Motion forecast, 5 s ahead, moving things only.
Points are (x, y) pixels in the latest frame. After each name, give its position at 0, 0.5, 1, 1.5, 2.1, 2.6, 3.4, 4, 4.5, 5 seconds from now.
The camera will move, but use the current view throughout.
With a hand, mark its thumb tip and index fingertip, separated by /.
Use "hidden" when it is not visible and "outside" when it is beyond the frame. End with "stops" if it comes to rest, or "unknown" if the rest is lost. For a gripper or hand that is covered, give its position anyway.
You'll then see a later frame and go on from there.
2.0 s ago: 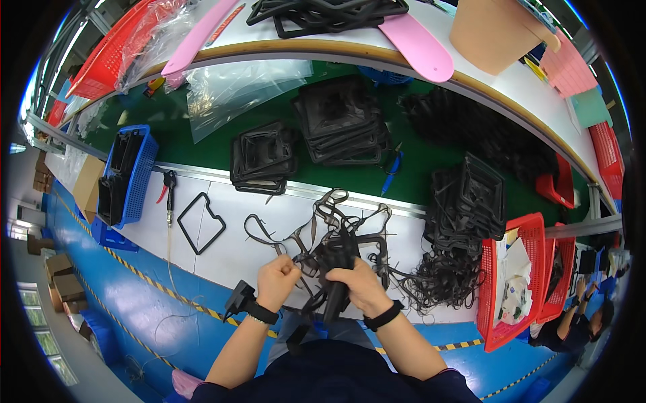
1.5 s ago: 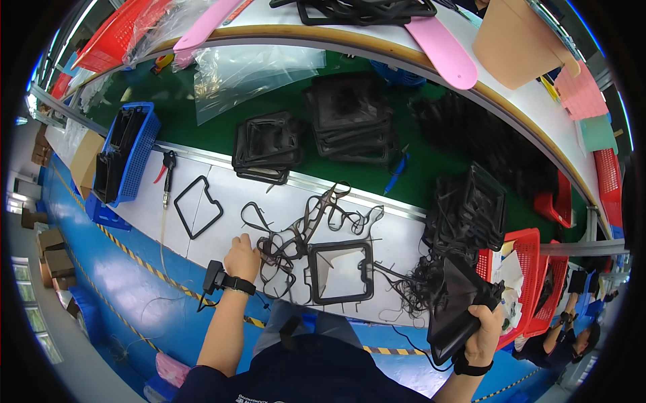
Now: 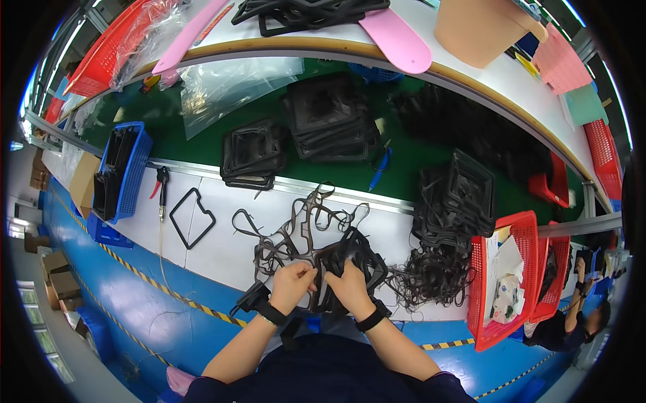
bunch of black rubber-framed mesh pieces: (351, 264) (346, 266) (476, 302) (446, 304) (227, 208) (251, 162) (252, 155) stops
single black rubber-framed mesh piece: (331, 282) (336, 286) (444, 300) hidden hidden hidden hidden hidden hidden hidden
loose black rubber trim strips: (298, 230) (298, 230) (309, 233) (290, 248) (290, 248) (290, 248) (400, 283) hidden hidden hidden
tangled clump of black rubber scraps: (432, 275) (432, 275) (432, 275) (432, 275) (432, 275) (432, 275) (438, 280) (437, 307) (420, 385) (413, 316)
left hand: (315, 271)/(314, 276) (325, 269)/(325, 273) (300, 252)/(297, 254) (347, 311)/(334, 270) (202, 219)/(207, 195) (227, 155)/(231, 149) (258, 262)/(263, 251) (399, 280)/(397, 259) (385, 383)/(391, 375) (376, 279)/(374, 273)
right hand: (329, 274)/(338, 265) (330, 273)/(328, 263) (513, 310)/(513, 279) (446, 316)/(457, 291) (239, 217)/(266, 185) (272, 177)/(291, 165) (417, 279)/(456, 267) (390, 305)/(419, 289) (377, 371)/(391, 368) (398, 316)/(401, 316)

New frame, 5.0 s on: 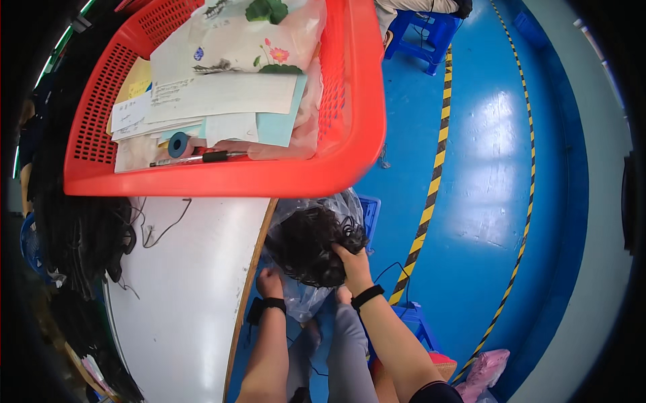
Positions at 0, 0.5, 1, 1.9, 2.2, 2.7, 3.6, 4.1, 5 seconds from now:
blue plastic stool with woven cushion: (414, 358) (414, 358) (414, 358) (414, 358) (414, 358) (414, 358) (410, 357) (389, 358) hidden
left hand: (274, 264)/(266, 265) (252, 264)/(247, 261) (274, 236)/(270, 236) outside outside outside outside outside (253, 380)/(257, 375)
right hand: (334, 247)/(340, 238) (303, 252)/(304, 250) (300, 253)/(312, 232) (511, 356)/(517, 348) outside unknown

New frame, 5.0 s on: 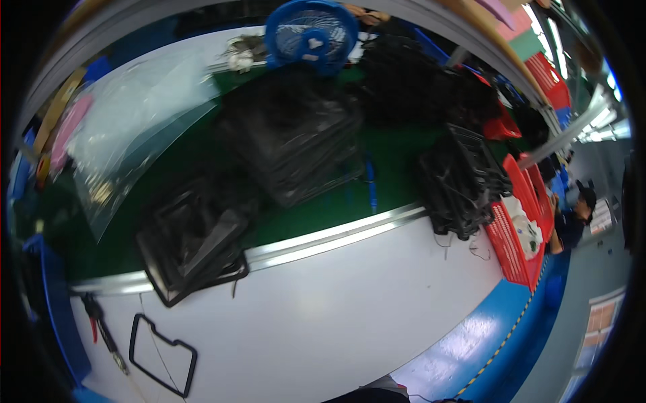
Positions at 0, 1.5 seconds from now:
left hand: (265, 357)/(264, 355) outside
right hand: (412, 392)/(413, 381) (431, 310)/(448, 290)

